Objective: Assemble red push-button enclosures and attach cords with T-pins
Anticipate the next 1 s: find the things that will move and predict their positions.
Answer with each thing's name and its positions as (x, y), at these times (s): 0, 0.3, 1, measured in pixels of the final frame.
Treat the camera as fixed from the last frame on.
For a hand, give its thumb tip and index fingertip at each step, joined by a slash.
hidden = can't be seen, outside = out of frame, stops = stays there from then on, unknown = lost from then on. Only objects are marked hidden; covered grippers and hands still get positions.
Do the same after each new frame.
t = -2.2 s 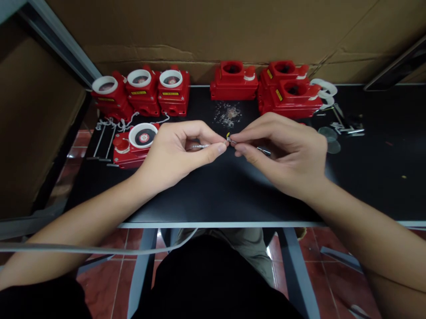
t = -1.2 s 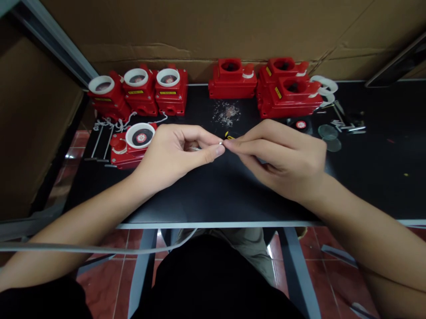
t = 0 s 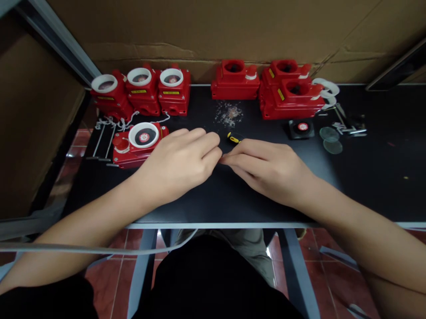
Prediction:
left hand: (213, 154)/(206, 164) (207, 153)/(205, 162) (210, 153)/(207, 153)
right hand: (230, 161)/(222, 166) (229, 163)/(220, 169) (224, 167)/(218, 170)

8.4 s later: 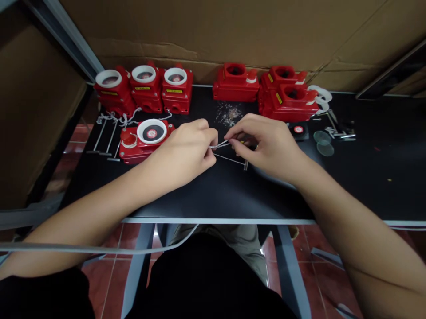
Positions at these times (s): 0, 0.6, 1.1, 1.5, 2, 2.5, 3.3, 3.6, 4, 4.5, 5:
white cord: (219, 145) (219, 147) (221, 148) (225, 145) (223, 137) (219, 143) (221, 142) (219, 140) (219, 150) (222, 146) (223, 143)
left hand: (203, 148)/(210, 151) (204, 148)/(207, 155) (208, 157)/(208, 163) (221, 151)/(220, 158) (217, 139)/(224, 140) (211, 151)/(211, 151) (211, 148)/(209, 153) (217, 136)/(219, 144) (216, 143)/(217, 150) (217, 146)/(217, 151) (213, 148)/(214, 151)
right hand: (231, 142)/(224, 145) (237, 143)/(227, 145) (226, 141)/(224, 144) (224, 141)/(222, 143) (221, 147)/(219, 152) (224, 149)/(222, 154) (230, 139)/(227, 142) (220, 151)/(219, 158) (224, 154)/(218, 160) (226, 145)/(222, 151) (234, 142)/(235, 147)

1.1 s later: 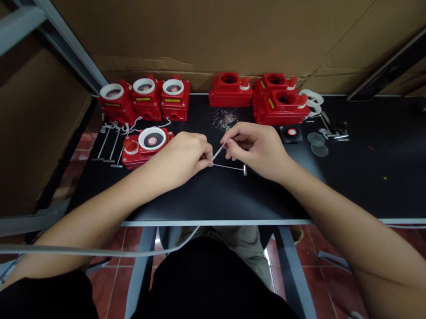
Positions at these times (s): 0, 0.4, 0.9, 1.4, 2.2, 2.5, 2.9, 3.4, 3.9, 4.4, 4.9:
white cord: (218, 152) (221, 149) (218, 142) (215, 148) (217, 146) (216, 145) (215, 154) (218, 151) (219, 147) (219, 144) (214, 154)
left hand: (206, 161)/(207, 167) (217, 155)/(216, 162) (214, 144)/(220, 145) (209, 155)/(208, 155) (208, 153)/(207, 158) (212, 142)/(215, 148) (213, 148)/(214, 154) (214, 150)/(214, 155) (210, 152)/(211, 155) (214, 145)/(218, 152) (209, 150)/(211, 158)
right hand: (222, 145)/(220, 149) (220, 146)/(218, 147) (218, 151)/(216, 156) (220, 154)/(218, 158) (226, 143)/(223, 147) (217, 155)/(216, 162) (220, 158)/(215, 164) (221, 149)/(218, 155) (230, 147)/(231, 151) (216, 156)/(218, 164) (220, 156)/(218, 163)

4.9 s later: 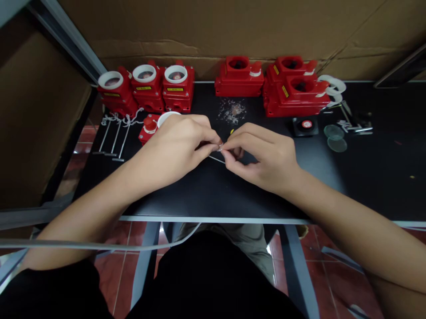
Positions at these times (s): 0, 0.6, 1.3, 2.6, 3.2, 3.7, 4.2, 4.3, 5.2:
white cord: (220, 148) (221, 143) (222, 141) (222, 142) (219, 143) (220, 143) (219, 138) (219, 138) (223, 139)
left hand: (214, 143)/(216, 152) (215, 146)/(216, 153) (218, 143)/(219, 146) (213, 144)/(220, 147) (213, 141)/(213, 147) (217, 143)/(213, 150) (218, 139)/(215, 146) (217, 138)/(215, 145) (223, 144)/(224, 144)
right hand: (226, 150)/(223, 157) (218, 149)/(222, 151) (219, 151)/(223, 151) (219, 149)/(221, 152) (217, 151)/(222, 151) (216, 150)/(223, 151) (220, 148)/(220, 150) (218, 148)/(220, 150) (212, 148)/(226, 147)

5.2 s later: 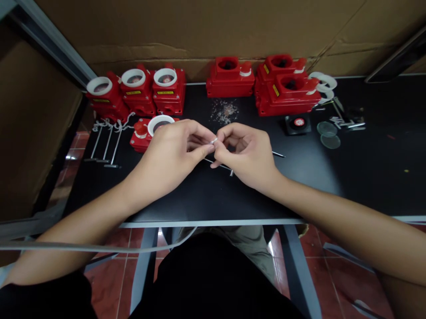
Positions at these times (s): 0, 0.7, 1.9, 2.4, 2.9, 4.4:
white cord: (214, 141) (213, 145) (211, 145) (211, 146) (210, 145) (219, 148)
left hand: (214, 146)/(215, 146) (211, 149)/(219, 149) (205, 148)/(207, 151) (200, 149)/(204, 151) (204, 151)/(211, 147) (205, 147)/(205, 156)
right hand: (204, 151)/(218, 149) (202, 154)/(218, 150) (207, 148)/(217, 144) (200, 152)/(216, 150) (202, 150)/(217, 148) (227, 154)/(231, 151)

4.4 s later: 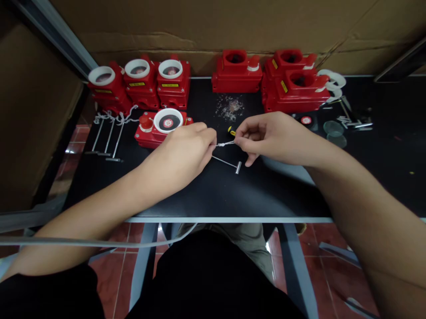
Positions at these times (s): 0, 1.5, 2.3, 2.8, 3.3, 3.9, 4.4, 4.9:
red push-button enclosure with white ring: (161, 128) (161, 128) (175, 137) (173, 135) (172, 137) (195, 140) (209, 129) (204, 106)
white cord: (223, 144) (218, 151) (205, 156) (207, 156) (209, 161) (210, 169) (210, 165) (204, 141)
metal T-pin: (226, 162) (226, 162) (217, 163) (223, 167) (245, 175) (254, 180) (246, 177) (235, 165)
left hand: (210, 143)/(209, 152) (195, 148)/(200, 158) (167, 110)/(182, 114) (170, 147)/(172, 129) (165, 150)/(171, 131) (173, 142)/(172, 107) (180, 138)/(173, 136) (185, 157)/(183, 152)
right hand: (231, 151)/(236, 148) (238, 157)/(241, 159) (224, 172)/(235, 166) (243, 179)/(252, 179) (260, 184)/(271, 183) (218, 162)/(199, 143) (208, 144)/(211, 128) (203, 116)/(205, 101)

